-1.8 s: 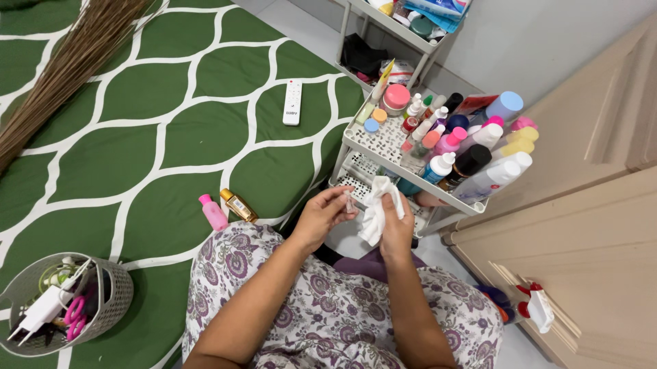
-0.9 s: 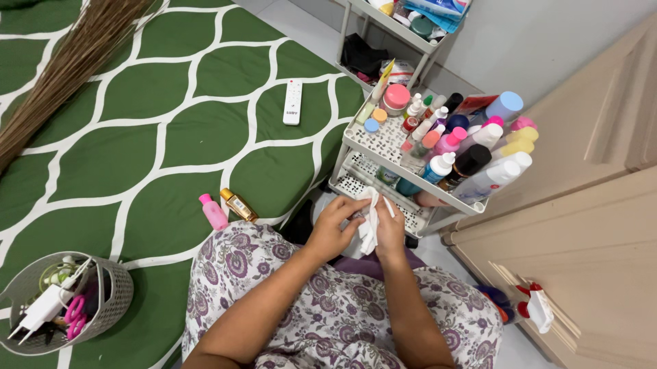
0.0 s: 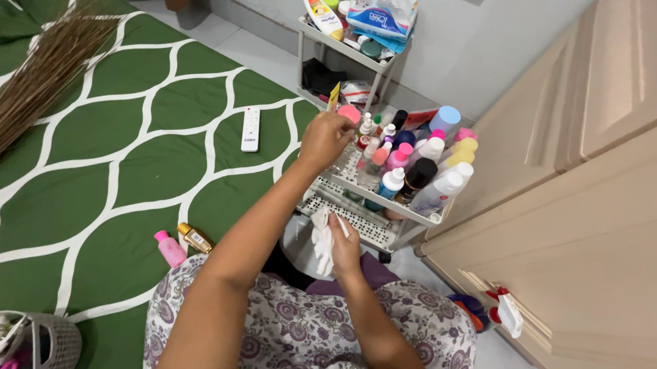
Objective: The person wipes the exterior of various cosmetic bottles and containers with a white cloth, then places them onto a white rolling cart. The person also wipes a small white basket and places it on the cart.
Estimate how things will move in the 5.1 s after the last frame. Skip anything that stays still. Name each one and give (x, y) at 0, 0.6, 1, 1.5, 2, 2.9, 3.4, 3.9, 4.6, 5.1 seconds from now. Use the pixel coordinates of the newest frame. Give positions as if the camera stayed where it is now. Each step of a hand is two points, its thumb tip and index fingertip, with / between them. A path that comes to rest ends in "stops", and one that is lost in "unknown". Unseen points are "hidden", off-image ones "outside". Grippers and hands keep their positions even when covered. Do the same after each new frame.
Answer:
white wiping cloth: (323, 239) (323, 240) (322, 238) (319, 242) (319, 243) (292, 231) (332, 230) (333, 240) (336, 251) (324, 244)
amber bottle with gold cap: (195, 239) (195, 239) (195, 239) (201, 243) (228, 211) (283, 204) (317, 242) (323, 243) (320, 237) (311, 233)
left hand: (352, 135)/(351, 128) (360, 136)/(360, 125) (288, 187)/(287, 182) (202, 214)/(180, 219) (240, 210)/(222, 203) (283, 212)/(288, 196) (315, 238)/(324, 242) (324, 253)/(326, 237) (322, 245)/(320, 230) (300, 223)/(315, 218)
right hand: (335, 216)/(322, 219) (334, 216)/(322, 217) (332, 216)/(323, 217) (327, 220)/(319, 221) (327, 221)/(319, 220) (310, 249)/(295, 230) (328, 227)/(328, 215) (340, 217)/(339, 230) (349, 222)/(336, 216) (320, 237)/(320, 219)

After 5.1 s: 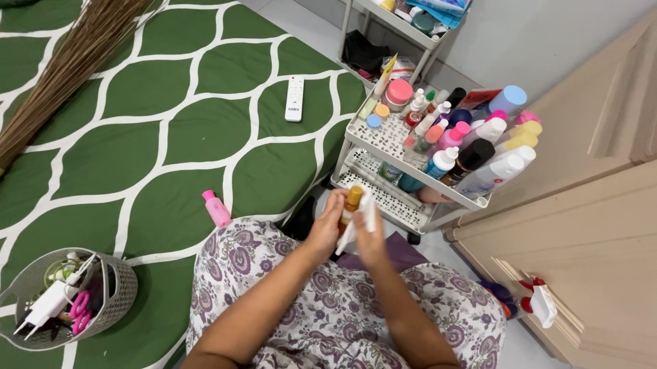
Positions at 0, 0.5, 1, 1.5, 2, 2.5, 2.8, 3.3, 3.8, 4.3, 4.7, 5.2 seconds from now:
white wiping cloth: (359, 219) (357, 221) (352, 238) (367, 210) (364, 211) (352, 218) (353, 218) (352, 219) (353, 217) (342, 217) (344, 208) (321, 219)
amber bottle with gold cap: (350, 206) (348, 208) (352, 213) (366, 230) (383, 133) (411, 115) (418, 113) (423, 116) (412, 118) stops
small pink bottle: (217, 209) (217, 209) (217, 209) (217, 209) (217, 209) (217, 209) (217, 209) (217, 209) (217, 209) (223, 216) (269, 180) (322, 191)
left hand: (339, 196)/(353, 192) (337, 195)/(353, 186) (350, 211)/(357, 195) (363, 241)/(373, 232) (384, 130)/(380, 107) (417, 110)/(413, 93) (423, 108)/(420, 96) (425, 108)/(418, 100) (369, 127)/(366, 121) (238, 196)/(202, 197) (272, 167)/(264, 159) (310, 186)/(327, 179)
right hand: (357, 211)/(357, 194) (343, 219)/(348, 202) (369, 208)/(349, 207) (383, 197)/(369, 203) (380, 191)/(367, 203) (366, 195)/(354, 204) (365, 194)/(355, 205) (364, 197)/(354, 206) (360, 197)/(349, 203) (344, 205)/(335, 202) (344, 207)/(341, 198) (322, 235)/(327, 208)

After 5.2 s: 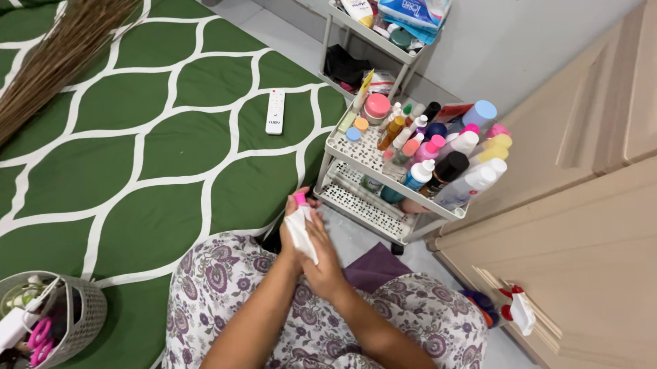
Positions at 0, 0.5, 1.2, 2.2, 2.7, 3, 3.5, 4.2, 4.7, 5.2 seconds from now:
white wiping cloth: (302, 233) (354, 218) (312, 236) (337, 222) (348, 217) (344, 220) (350, 217) (316, 222) (317, 224) (317, 243)
small pink bottle: (302, 204) (345, 229) (308, 208) (321, 221) (316, 222) (331, 220) (337, 229) (316, 201) (299, 178) (388, 150)
left hand: (292, 199)/(309, 191) (341, 227)/(351, 216) (297, 204)/(307, 188) (324, 219)/(321, 200) (300, 207)/(319, 202) (319, 208)/(334, 198) (333, 213)/(339, 199) (305, 209)/(315, 203) (299, 170)/(296, 156) (393, 146)/(391, 129)
right hand: (303, 249)/(307, 221) (356, 209)/(356, 200) (309, 240)/(312, 216) (333, 225)/(331, 212) (356, 210)/(347, 206) (327, 221)/(331, 208) (348, 214)/(338, 208) (323, 232)/(321, 210) (320, 233)/(314, 218) (312, 244)/(311, 224)

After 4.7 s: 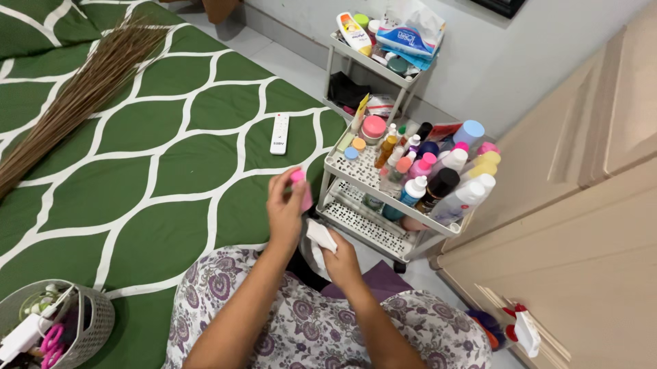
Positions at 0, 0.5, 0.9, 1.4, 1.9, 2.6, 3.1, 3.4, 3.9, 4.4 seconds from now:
white wiping cloth: (320, 237) (320, 256) (321, 250) (316, 238) (323, 241) (328, 238) (328, 234) (326, 233) (327, 236) (355, 230)
small pink bottle: (303, 192) (387, 166) (382, 166) stops
round grey-white plastic basket: (51, 326) (51, 326) (51, 326) (51, 326) (51, 326) (110, 261) (244, 193) stops
white charger plug: (23, 336) (23, 336) (23, 336) (23, 336) (23, 336) (94, 264) (231, 187) (229, 185) (217, 173) (293, 204)
left hand: (302, 183)/(299, 170) (391, 161)/(390, 146) (382, 171)/(377, 148) (176, 256)/(152, 245) (133, 283)/(84, 274) (160, 251)/(161, 230) (267, 219)/(276, 206) (239, 195)/(236, 183) (223, 188)/(211, 166) (296, 223)/(296, 200)
right hand: (323, 246)/(318, 231) (315, 257)/(314, 237) (315, 254)/(317, 238) (322, 247)/(318, 232) (327, 246)/(321, 233) (328, 242)/(324, 232) (331, 243)/(326, 231) (329, 242)/(324, 229) (331, 243)/(325, 230) (356, 223)/(355, 219)

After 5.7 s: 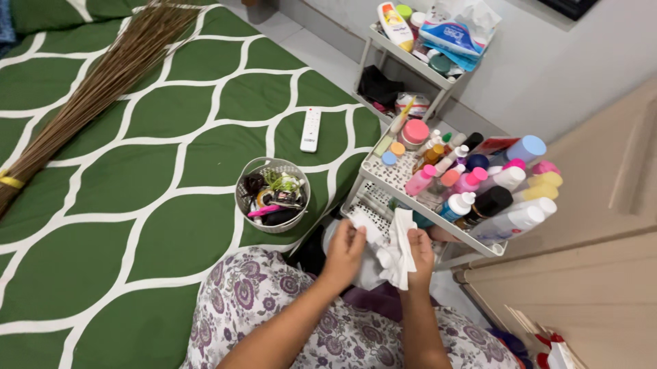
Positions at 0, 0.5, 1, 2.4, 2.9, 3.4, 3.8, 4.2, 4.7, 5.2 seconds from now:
white wiping cloth: (398, 249) (381, 253) (399, 252) (356, 260) (388, 266) (387, 278) (384, 284) (384, 283) (392, 281) (423, 258)
round grey-white plastic basket: (273, 195) (273, 195) (273, 195) (289, 206) (336, 237) (357, 258) (359, 264) (362, 262) (369, 266) (383, 271)
white charger plug: (364, 227) (371, 232) (378, 238) hidden hidden hidden hidden hidden hidden hidden
left hand: (364, 230)/(364, 226) (382, 259)/(380, 235) (375, 246)/(371, 242) (299, 239)/(308, 222) (331, 263)/(338, 242) (353, 278)/(320, 248) (348, 279)/(344, 244) (350, 274)/(356, 245) (354, 283)/(370, 256) (364, 301)/(383, 275)
right hand: (414, 231)/(405, 230) (393, 235)/(385, 232) (420, 229)/(402, 226) (348, 262)/(360, 257) (393, 251)/(397, 248) (392, 251)/(387, 248) (380, 256)/(372, 259) (388, 253)/(378, 253) (398, 250)/(386, 244) (417, 253)/(410, 242)

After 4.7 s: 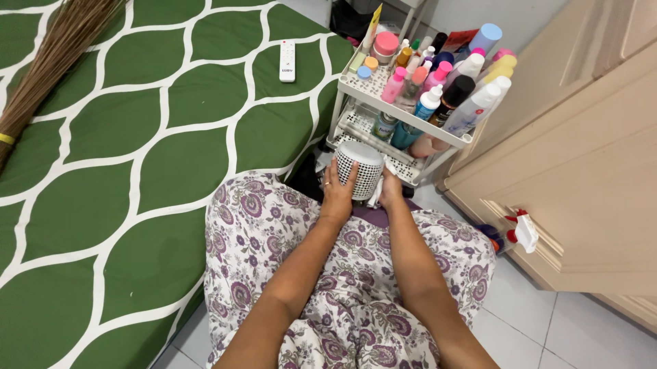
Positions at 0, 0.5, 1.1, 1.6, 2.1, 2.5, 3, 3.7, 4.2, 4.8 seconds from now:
white wiping cloth: (379, 188) (404, 162) (399, 174) (388, 178) (350, 211) stops
round grey-white plastic basket: (357, 171) (369, 169) (285, 120) (283, 122) (335, 140) (348, 161) (332, 148) (349, 152) (284, 67) (308, 53)
small yellow-green trinket: hidden hidden (298, 145) (275, 137) (310, 154) (342, 169) (372, 185) hidden hidden hidden
left hand: (345, 191)/(357, 162) (356, 199)/(370, 170) (281, 151)/(248, 129) (274, 150)/(243, 126) (310, 168)/(298, 128) (316, 175)/(302, 140) (313, 168)/(297, 146) (331, 160)/(314, 133) (254, 82)/(248, 70) (290, 63)/(269, 51)
right hand: (382, 161)/(371, 159) (399, 160)/(392, 152) (416, 154)/(406, 149) (405, 155)/(391, 160) (338, 158)/(339, 147) (340, 176)/(336, 162) (375, 189)/(377, 187) (394, 166)/(369, 151) (357, 29)/(363, 4) outside

